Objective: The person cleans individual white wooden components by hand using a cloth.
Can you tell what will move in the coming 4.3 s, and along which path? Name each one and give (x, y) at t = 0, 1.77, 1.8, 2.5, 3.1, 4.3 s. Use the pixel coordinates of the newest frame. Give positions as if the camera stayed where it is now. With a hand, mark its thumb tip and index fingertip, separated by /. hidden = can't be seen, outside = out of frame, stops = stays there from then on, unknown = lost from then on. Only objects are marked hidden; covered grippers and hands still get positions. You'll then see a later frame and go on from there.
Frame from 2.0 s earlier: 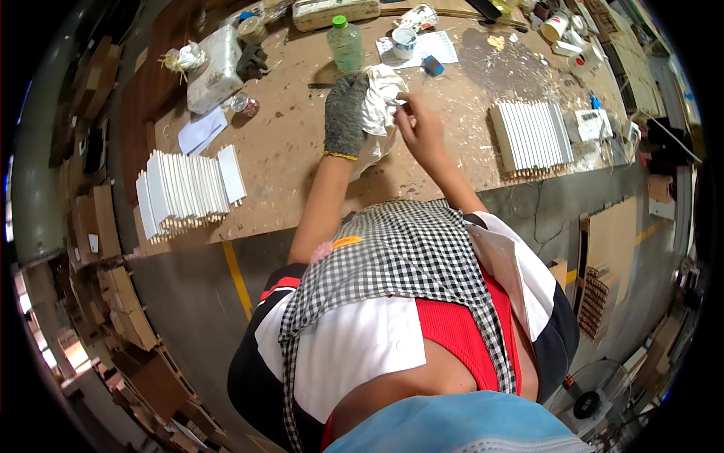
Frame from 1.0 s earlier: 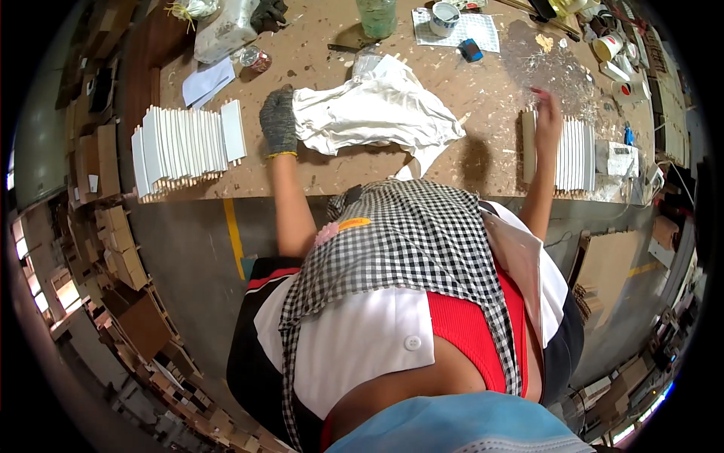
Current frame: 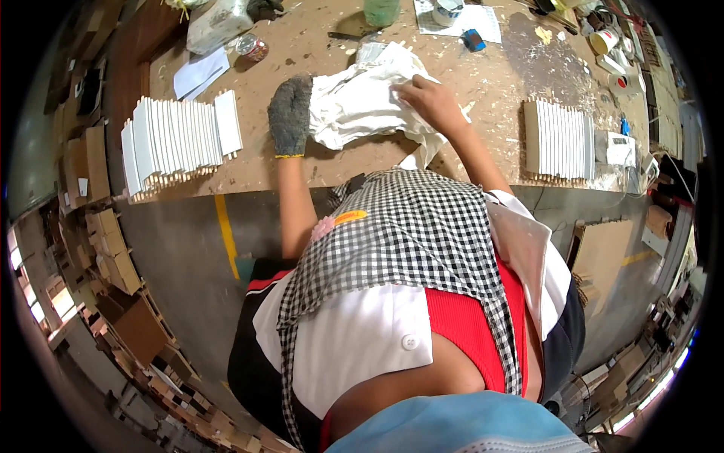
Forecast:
white cloth: (368, 100) (392, 94) (391, 94) (399, 100) (399, 95) (513, 144)
left hand: (307, 85)/(305, 84) (351, 80)/(356, 64) (351, 80)/(356, 65) (357, 90)/(360, 77) (360, 85)/(361, 72) (497, 155)/(508, 126)
right hand: (406, 99)/(401, 96) (485, 115)/(478, 122) (475, 113)/(471, 118) (500, 236)/(502, 232) (490, 262)/(494, 260) (530, 179)/(568, 124)

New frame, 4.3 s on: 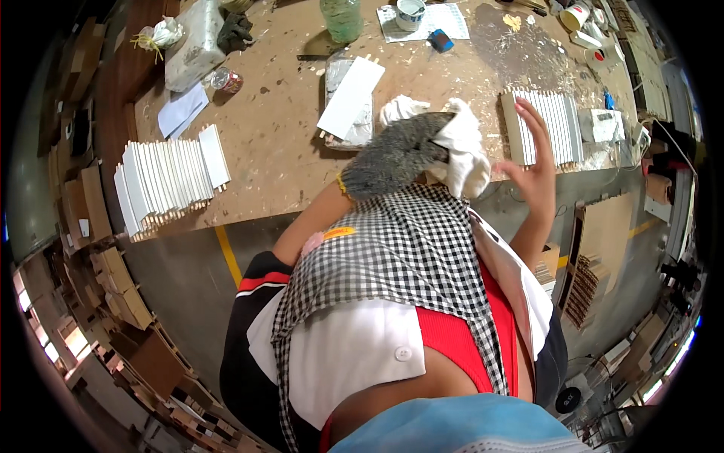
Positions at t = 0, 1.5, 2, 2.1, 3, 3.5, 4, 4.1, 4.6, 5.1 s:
white cloth: (457, 138) (375, 34) (420, 34) (422, 37) (415, 68) (410, 121) (425, 104) (397, 99) (381, 88) (401, 100)
green plastic bottle: (342, 18) (342, 17) outside (499, 8) (343, 20) stops
pair of white doweled slats: (351, 97) (356, 96) (355, 97) (355, 96) (352, 95) (363, 85) (358, 96) (358, 97) (347, 107) (358, 92)
left hand: (440, 153)/(450, 121) (365, 133)/(327, 113) (365, 132)/(329, 113) (364, 133)/(328, 114) (343, 120)/(337, 106) (367, 129)/(348, 110) (366, 128)/(336, 109) (362, 127)/(337, 108) (354, 122)/(329, 107) (357, 126)/(327, 105)
right hand: (485, 171)/(517, 105) outside (499, 15)/(487, 9) (488, 14)/(473, 8) (423, 49)/(428, 38) (364, 137)/(358, 130) (371, 68)/(371, 54) (352, 114)/(343, 99) (347, 102)/(334, 87) (401, 146)/(390, 134)

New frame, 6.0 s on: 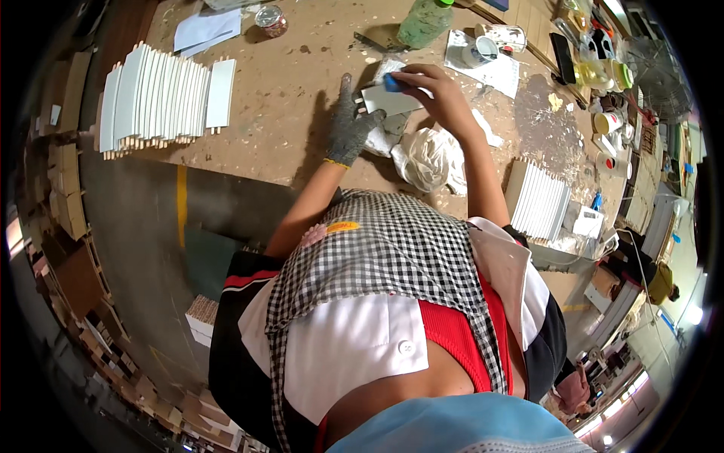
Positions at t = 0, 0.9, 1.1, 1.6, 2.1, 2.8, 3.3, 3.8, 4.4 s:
blue sanding block: (395, 83) (440, 63) (466, 70) (476, 65) (490, 87) (371, 131) (370, 151) (459, 105) (497, 85)
pair of white doweled slats: (400, 97) (406, 95) (404, 96) (404, 91) (398, 96) (403, 95) (398, 98) (390, 102) (383, 107)
left hand: (381, 116)/(349, 78) (386, 117)/(351, 79) (384, 116)/(350, 81) (374, 114)/(362, 89) (332, 101)/(330, 89) (362, 97)/(358, 98) (359, 99)/(356, 99) (346, 103)/(347, 100) (329, 108)/(334, 110)
right hand: (410, 92)/(396, 73) (448, 74)/(441, 55) (471, 80)/(471, 63) (481, 71)/(482, 61) (493, 95)/(489, 82) (387, 145)/(373, 127) (383, 163)/(366, 147) (450, 112)/(462, 96) (460, 105)/(470, 99)

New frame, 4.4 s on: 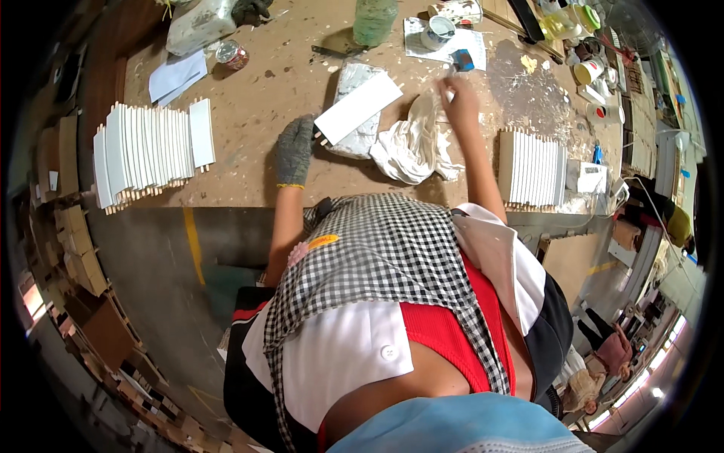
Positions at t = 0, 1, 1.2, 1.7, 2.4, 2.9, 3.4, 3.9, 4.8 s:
white cloth: (412, 147) (408, 87) (420, 80) (424, 86) (417, 85) (382, 114) (397, 85) (381, 122) (453, 183)
pair of white doweled slats: (358, 108) (358, 105) (364, 103) (358, 111) (351, 100) (365, 96) (366, 118) (364, 161) (201, 122)
left hand: (306, 121)/(312, 121) (356, 135)/(320, 103) (358, 136)/(319, 99) (354, 139)/(318, 105) (339, 123)/(323, 116) (341, 132)/(337, 119) (371, 133)/(360, 115) (362, 189)/(377, 176) (218, 134)/(190, 135)
right hand: (433, 89)/(441, 80) (374, 111)/(371, 104) (430, 64)/(433, 72) (384, 106)/(381, 84) (425, 71)/(422, 69) (340, 145)/(324, 124) (381, 89)/(389, 90) (371, 115)/(380, 117) (507, 168)/(529, 167)

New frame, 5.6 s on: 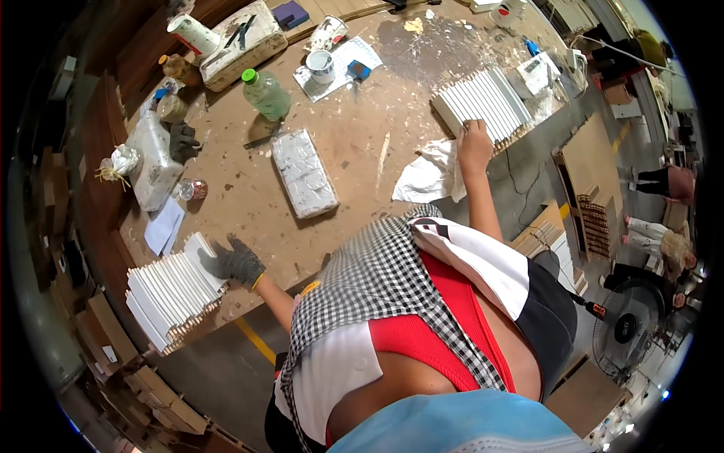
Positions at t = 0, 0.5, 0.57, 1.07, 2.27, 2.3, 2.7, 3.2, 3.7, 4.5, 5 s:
white cloth: (431, 174) (431, 174) (431, 174) (403, 173) (323, 186) (332, 191) (370, 184) (441, 157) (354, 156) (309, 112) (309, 98)
green plastic bottle: (266, 96) (266, 96) (266, 96) (266, 96) (266, 96) (266, 96) (266, 96) (266, 96) (266, 96) (264, 105) (296, 38)
pair of white doweled slats: (450, 114) (450, 114) (450, 114) (408, 106) (299, 138) (294, 143) (287, 166) (283, 163) (291, 165) (295, 175) (290, 175)
pair of white doweled slats: (458, 110) (458, 110) (458, 110) (399, 113) (394, 109) stops
left hand: (228, 236)/(209, 241) (251, 212)/(236, 210) (253, 210)/(238, 209) (260, 196)/(244, 192) (283, 192)/(270, 182) (289, 192)/(276, 181) (320, 177)/(294, 166) (343, 177)/(330, 169) (329, 196)/(280, 191) (324, 198)/(280, 194) (323, 195)/(283, 191)
right hand: (460, 131)/(465, 125) (457, 132)/(466, 123) (457, 131)/(464, 123) (411, 122)/(418, 109) (299, 171)/(308, 147) (297, 172)/(308, 148) (333, 161)/(336, 147) (441, 88)/(428, 92) (305, 213)/(292, 207) (257, 87)/(243, 73) (321, 41)/(310, 44)

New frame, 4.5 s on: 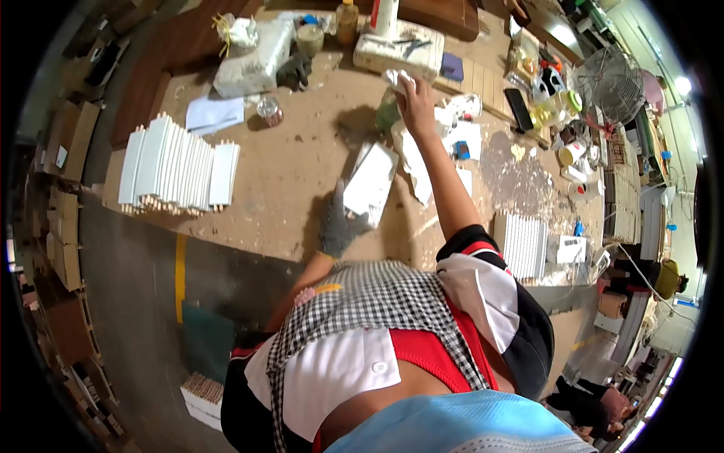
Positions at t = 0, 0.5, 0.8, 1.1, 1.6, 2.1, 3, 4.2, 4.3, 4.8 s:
white cloth: (412, 147) (416, 137) (412, 134) (406, 139) (394, 194) (396, 181) (401, 185) (397, 186) (393, 174) (415, 184)
green plastic bottle: (389, 111) (449, 89) (404, 94) (388, 108) stops
pair of white doweled slats: (370, 181) (370, 177) (367, 180) (370, 177) (376, 169) (364, 186) (360, 190) (357, 202) (368, 192) (373, 184)
left hand: (365, 214)/(338, 182) (371, 212)/(343, 182) (366, 217)/(340, 186) (369, 214)/(343, 189) (370, 212)/(352, 187) (369, 213)/(348, 187) (368, 215)/(347, 186) (359, 215)/(355, 205) (362, 211)/(359, 203) (355, 207)/(351, 195)
right hand: (398, 95)/(401, 76) (462, 109)/(452, 103) (452, 99)/(453, 99) (396, 88)/(405, 74) (366, 216)/(355, 200) (377, 199)/(371, 181) (366, 201)/(368, 177) (365, 201)/(360, 186) (392, 172)/(389, 159) (434, 162)/(432, 175)

